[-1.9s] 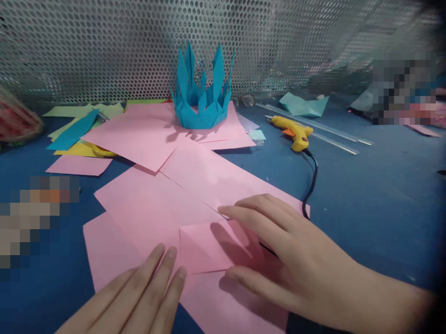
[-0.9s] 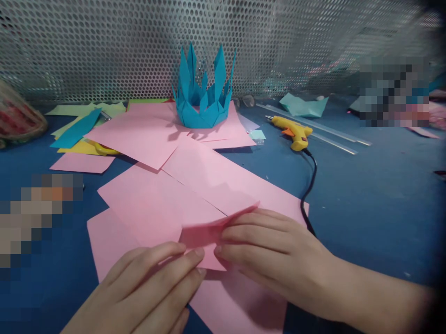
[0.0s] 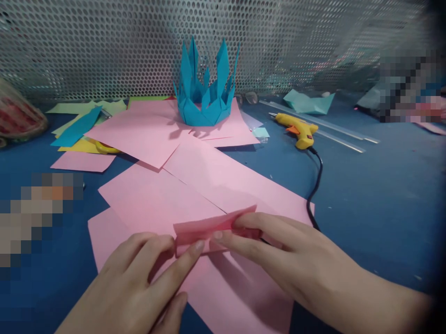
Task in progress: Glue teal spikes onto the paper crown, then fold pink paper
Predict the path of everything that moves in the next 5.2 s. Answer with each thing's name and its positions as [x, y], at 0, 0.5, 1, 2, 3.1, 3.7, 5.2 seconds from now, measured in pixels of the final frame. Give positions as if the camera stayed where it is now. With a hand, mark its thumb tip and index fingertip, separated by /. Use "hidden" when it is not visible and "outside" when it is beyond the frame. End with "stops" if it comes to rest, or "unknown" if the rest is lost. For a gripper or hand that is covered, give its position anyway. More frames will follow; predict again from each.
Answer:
small folded pink paper: [215, 232] [212, 226] [212, 225] [211, 226] [214, 228] [210, 226] [209, 225]
left hand: [169, 274]/[201, 247] [195, 288]/[206, 247] [176, 282]/[201, 257] [175, 291]/[202, 261] [179, 288]/[199, 261] [186, 288]/[208, 258] [190, 287]/[216, 255]
right hand: [249, 250]/[215, 241] [241, 241]/[216, 244] [234, 234]/[214, 238] [246, 255]/[215, 248] [271, 230]/[259, 251] [246, 230]/[239, 238] [250, 227]/[230, 240]

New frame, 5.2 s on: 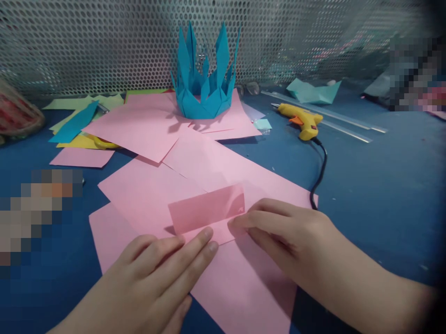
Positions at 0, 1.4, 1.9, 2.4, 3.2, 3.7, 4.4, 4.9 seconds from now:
small folded pink paper: [210, 218] [211, 217] [218, 226] [218, 226] [220, 218] [214, 245] [218, 247] [226, 242]
left hand: [191, 279]/[217, 247] [173, 274]/[214, 249] [175, 278]/[204, 256] [181, 280]/[190, 258] [181, 287]/[191, 247] [186, 281]/[198, 234] [180, 284]/[201, 238] [182, 282]/[204, 236]
right hand: [251, 220]/[231, 232] [282, 227]/[273, 246] [249, 217]/[234, 231] [250, 225]/[227, 232] [253, 224]/[223, 220] [235, 256]/[223, 258] [228, 288]/[214, 225] [240, 271]/[240, 209]

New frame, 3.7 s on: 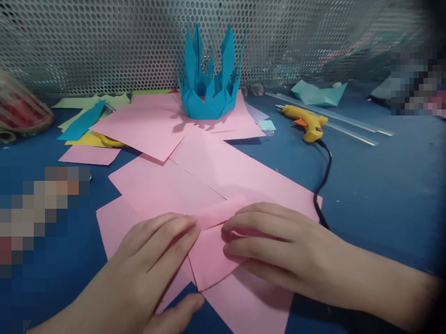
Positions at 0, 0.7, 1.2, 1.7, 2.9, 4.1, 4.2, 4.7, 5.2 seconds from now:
small folded pink paper: [217, 243] [222, 245] [230, 240] [220, 241] [216, 233] [219, 231] [218, 230] stops
left hand: [190, 277]/[202, 232] [184, 280]/[205, 235] [186, 278]/[208, 234] [188, 274]/[210, 253] [188, 277]/[211, 253] [180, 272]/[210, 258] [182, 271]/[213, 256] [181, 274]/[206, 257] [191, 286]/[206, 256]
right hand: [239, 253]/[227, 255] [231, 285]/[218, 223] [244, 268]/[244, 208] [237, 281]/[236, 260] [229, 231]/[217, 232] [228, 229]/[220, 212] [227, 228]/[219, 211] [227, 229]/[219, 205] [226, 231]/[222, 209]

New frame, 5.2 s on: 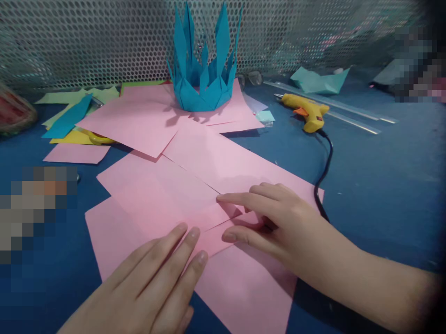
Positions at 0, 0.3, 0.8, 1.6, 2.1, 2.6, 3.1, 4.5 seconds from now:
left hand: [187, 289]/[203, 257] [188, 288]/[206, 258] [178, 285]/[203, 259] [178, 281]/[206, 256] [181, 282]/[214, 249] [191, 291]/[215, 249] [189, 293]/[216, 250] [169, 284]/[211, 253]
right hand: [223, 229]/[219, 206] [227, 228]/[218, 203] [232, 239]/[211, 224] [239, 245]/[212, 248] [236, 245]/[216, 241] [244, 250]/[215, 249] [245, 257]/[216, 249] [257, 255]/[228, 236]

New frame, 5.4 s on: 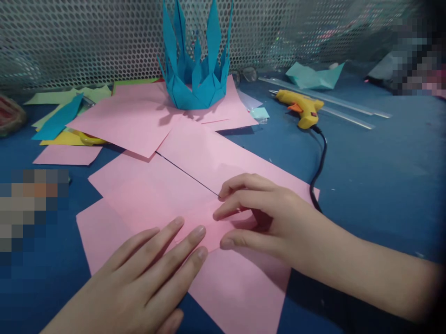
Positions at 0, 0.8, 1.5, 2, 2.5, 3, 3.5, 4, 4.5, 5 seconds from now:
small folded pink paper: [213, 225] [213, 223] [213, 242] [219, 258] [214, 269] [217, 273] [215, 273] [217, 271] [216, 273] [213, 273]
left hand: [175, 288]/[207, 253] [167, 283]/[197, 237] [168, 290]/[188, 236] [191, 322]/[200, 247] [169, 285]/[193, 263] [178, 310]/[198, 277] [187, 288]/[176, 221] [177, 290]/[186, 235] [174, 304]/[212, 299] [161, 306]/[194, 258]
right hand: [217, 237]/[217, 223] [240, 248]/[217, 227] [229, 269]/[207, 257] [233, 236]/[218, 237] [235, 265]/[231, 269] [247, 289]/[212, 282] outside/[183, 238] [209, 305]/[185, 230] [210, 303]/[186, 245] outside

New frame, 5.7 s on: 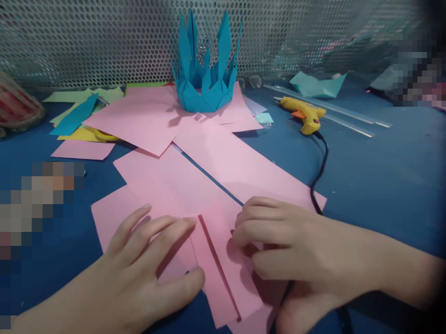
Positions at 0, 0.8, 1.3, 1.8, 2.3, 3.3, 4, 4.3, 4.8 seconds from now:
small folded pink paper: [222, 266] [222, 264] [223, 265] [209, 240] [208, 234] stops
left hand: [179, 319]/[198, 276] [187, 310]/[208, 267] [185, 329]/[225, 298] [201, 300]/[214, 272] [193, 276]/[205, 267] [194, 286]/[206, 263] [192, 289]/[206, 263] [182, 282]/[206, 266] [180, 284]/[205, 267]
right hand: outside/[266, 289] [237, 249]/[232, 254] [246, 252]/[235, 268] [228, 242]/[227, 248] [224, 237]/[205, 239] [220, 236]/[202, 236] [222, 236]/[202, 235] [225, 229]/[205, 230] [219, 235]/[208, 238]

